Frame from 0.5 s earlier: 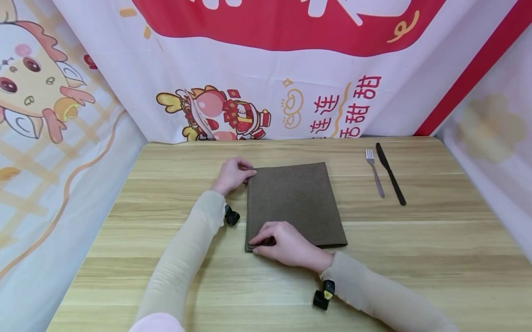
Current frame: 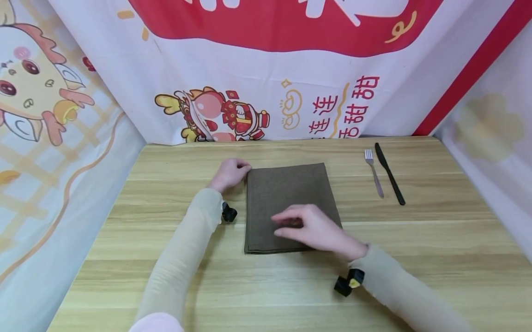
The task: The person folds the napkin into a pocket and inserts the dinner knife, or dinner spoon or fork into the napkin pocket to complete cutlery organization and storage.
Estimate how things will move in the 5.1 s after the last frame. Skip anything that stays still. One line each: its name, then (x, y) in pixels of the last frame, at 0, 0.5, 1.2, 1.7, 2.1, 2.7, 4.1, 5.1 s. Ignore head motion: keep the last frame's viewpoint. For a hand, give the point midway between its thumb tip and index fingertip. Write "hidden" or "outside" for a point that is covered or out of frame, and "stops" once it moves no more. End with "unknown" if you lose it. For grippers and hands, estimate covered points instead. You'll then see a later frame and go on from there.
left hand: (248, 167) (246, 171) (248, 171) (247, 170) (246, 171) (241, 174) (232, 187) (230, 194)
right hand: (270, 226) (321, 204) (329, 206) (331, 216) (336, 237) (341, 218) (343, 193) (341, 182)

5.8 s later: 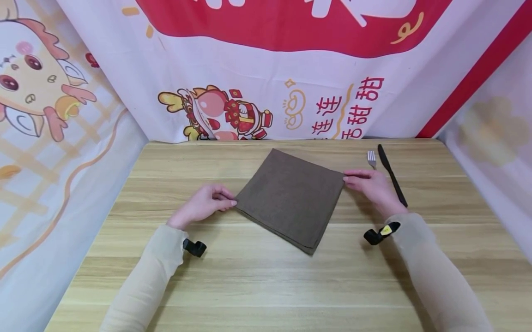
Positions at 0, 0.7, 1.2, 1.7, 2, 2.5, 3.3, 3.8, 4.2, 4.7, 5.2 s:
brown cloth napkin: (291, 197) (289, 196) (287, 196) (285, 195) (284, 192) stops
left hand: (232, 201) (231, 210) (231, 218) (233, 223) (233, 224) (232, 225) (245, 206) (281, 214) (298, 214) (310, 214) (317, 216)
right hand: (339, 175) (333, 168) (328, 164) (322, 158) (319, 155) (315, 152) (323, 165) (329, 180) (331, 192) (333, 203) (334, 211)

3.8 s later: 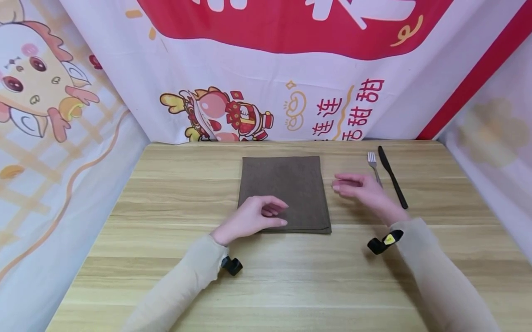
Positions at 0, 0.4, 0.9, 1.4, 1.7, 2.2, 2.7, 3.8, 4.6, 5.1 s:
left hand: (282, 214) (299, 215) (311, 214) (318, 217) (318, 221) (317, 223) (317, 223) (309, 215) (294, 193) (291, 190)
right hand: (330, 181) (332, 193) (334, 204) (335, 212) (332, 216) (328, 217) (323, 223) (318, 219) (321, 225) (328, 229)

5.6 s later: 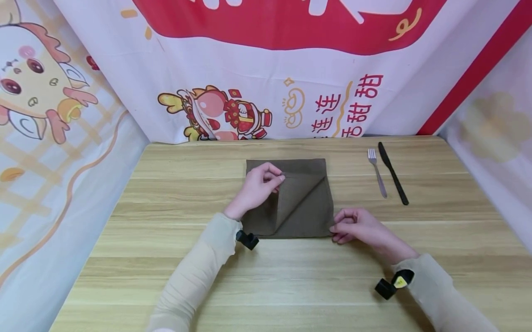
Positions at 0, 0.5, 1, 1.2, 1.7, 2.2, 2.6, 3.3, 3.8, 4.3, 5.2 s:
left hand: (279, 177) (268, 165) (260, 154) (257, 153) (251, 156) (247, 159) (244, 160) (238, 179) (241, 216) (238, 234) (234, 240)
right hand: (328, 227) (328, 226) (328, 226) (329, 226) (329, 227) (329, 226) (336, 214) (339, 175) (327, 161) (316, 157) (314, 160)

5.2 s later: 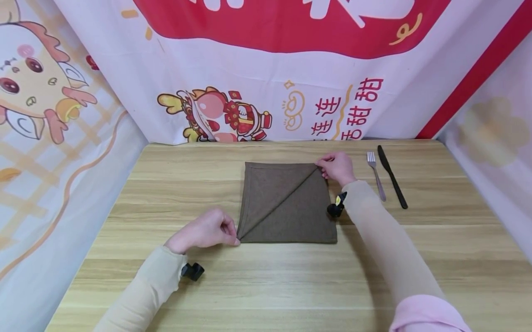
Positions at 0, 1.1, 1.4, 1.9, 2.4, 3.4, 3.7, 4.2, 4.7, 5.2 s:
left hand: (232, 243) (237, 181) (239, 165) (239, 159) (245, 164) stops
right hand: (314, 162) (309, 167) (294, 183) (263, 216) (242, 235) stops

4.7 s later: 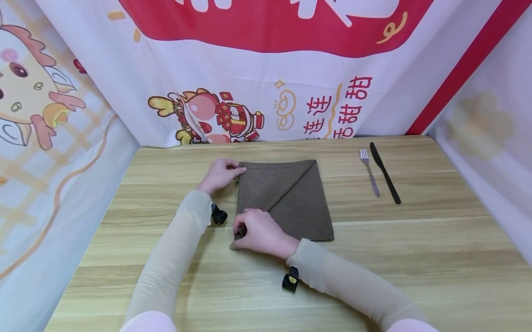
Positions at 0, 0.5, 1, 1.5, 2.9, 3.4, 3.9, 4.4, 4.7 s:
brown cloth napkin: (280, 200) (281, 200) (282, 200) (286, 194) (247, 200) (264, 198) (274, 199) stops
left hand: (239, 170) (240, 169) (241, 169) (243, 162) (242, 139) (266, 150) (282, 159) (288, 162) (261, 164)
right hand: (229, 239) (232, 236) (234, 233) (246, 231) (271, 222) (304, 219) (319, 219) (317, 217) (318, 224)

